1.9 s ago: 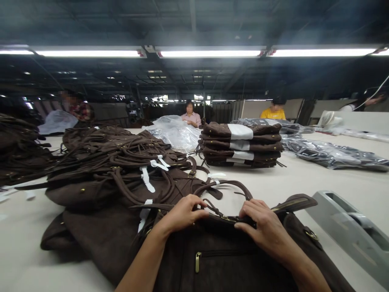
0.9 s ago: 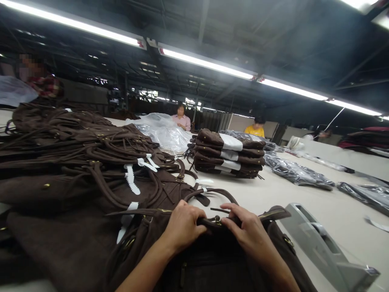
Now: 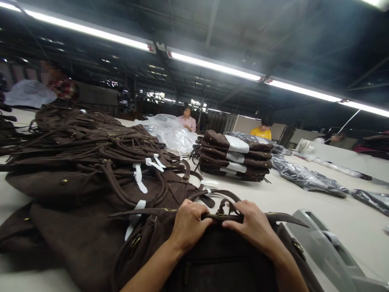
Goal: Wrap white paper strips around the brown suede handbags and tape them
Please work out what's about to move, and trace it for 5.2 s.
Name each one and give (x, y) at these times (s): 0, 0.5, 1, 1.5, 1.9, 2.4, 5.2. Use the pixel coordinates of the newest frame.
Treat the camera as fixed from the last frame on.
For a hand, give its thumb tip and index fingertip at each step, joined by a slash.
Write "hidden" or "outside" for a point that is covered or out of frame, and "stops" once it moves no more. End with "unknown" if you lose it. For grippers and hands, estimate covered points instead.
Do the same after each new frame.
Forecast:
brown suede handbag: (219, 269) (222, 264) (225, 273) (226, 261) (225, 285) outside (229, 280)
left hand: (212, 219)/(210, 220) (189, 222)/(194, 221) (194, 225)/(195, 225) (208, 212)/(204, 211) (206, 226)/(208, 211) outside (161, 250)/(157, 261)
right hand: (226, 219)/(227, 210) (245, 228)/(247, 236) (238, 228)/(235, 224) (229, 219)/(233, 215) (250, 202)/(247, 201) (282, 250)/(274, 233) (290, 290)/(284, 258)

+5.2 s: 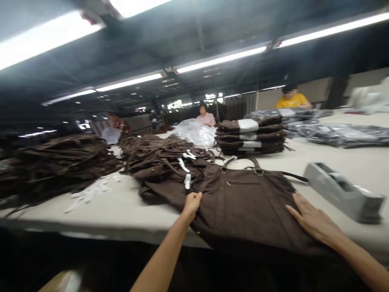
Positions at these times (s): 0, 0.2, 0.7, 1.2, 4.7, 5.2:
brown suede handbag: (246, 204) (252, 207) (248, 199) (245, 202) (258, 172) (258, 172)
left hand: (204, 192)/(204, 197) (204, 199)/(200, 203) (206, 173)/(203, 182) (197, 198)/(195, 202) unknown
right hand: (291, 208)/(294, 196) (292, 207)/(296, 195) (284, 194)/(292, 186) (284, 190)/(286, 182) (289, 218)/(282, 201) (273, 198)/(271, 188)

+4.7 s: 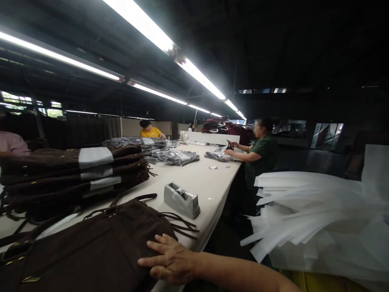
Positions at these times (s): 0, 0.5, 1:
right hand: (150, 281)/(141, 261) (131, 264)/(129, 247) (152, 250)/(154, 231)

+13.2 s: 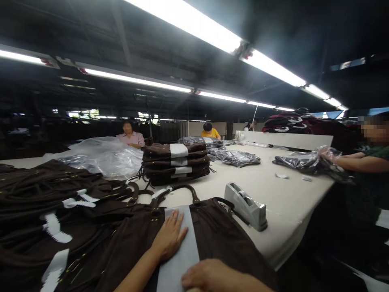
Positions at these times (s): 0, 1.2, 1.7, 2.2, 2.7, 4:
white paper strip: (179, 247) (183, 251) (182, 249) (182, 251) (176, 256) (176, 259)
left hand: (187, 229)/(182, 215) (150, 261)/(175, 238) (188, 245)/(185, 225) (181, 245)/(183, 233) (183, 248)/(184, 230) (184, 251)/(183, 234)
right hand: outside (186, 223)/(182, 221) (184, 224)/(182, 220) (186, 229)/(185, 224) (185, 234)/(183, 233) outside

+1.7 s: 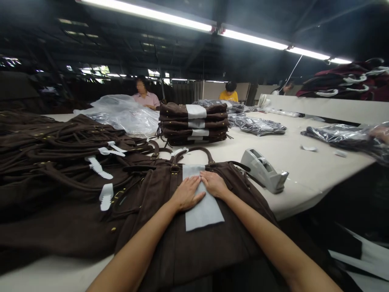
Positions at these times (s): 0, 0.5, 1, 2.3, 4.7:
white paper strip: (199, 196) (200, 198) (195, 200) (195, 202) (199, 204)
left hand: (205, 194)/(202, 180) (199, 193)/(200, 185) (201, 196)/(202, 183) (202, 198)/(200, 186) (210, 213)/(206, 190)
right hand: (202, 178)/(199, 176) (203, 182)/(202, 179) (202, 186)/(200, 185) (225, 283)/(218, 273) unknown

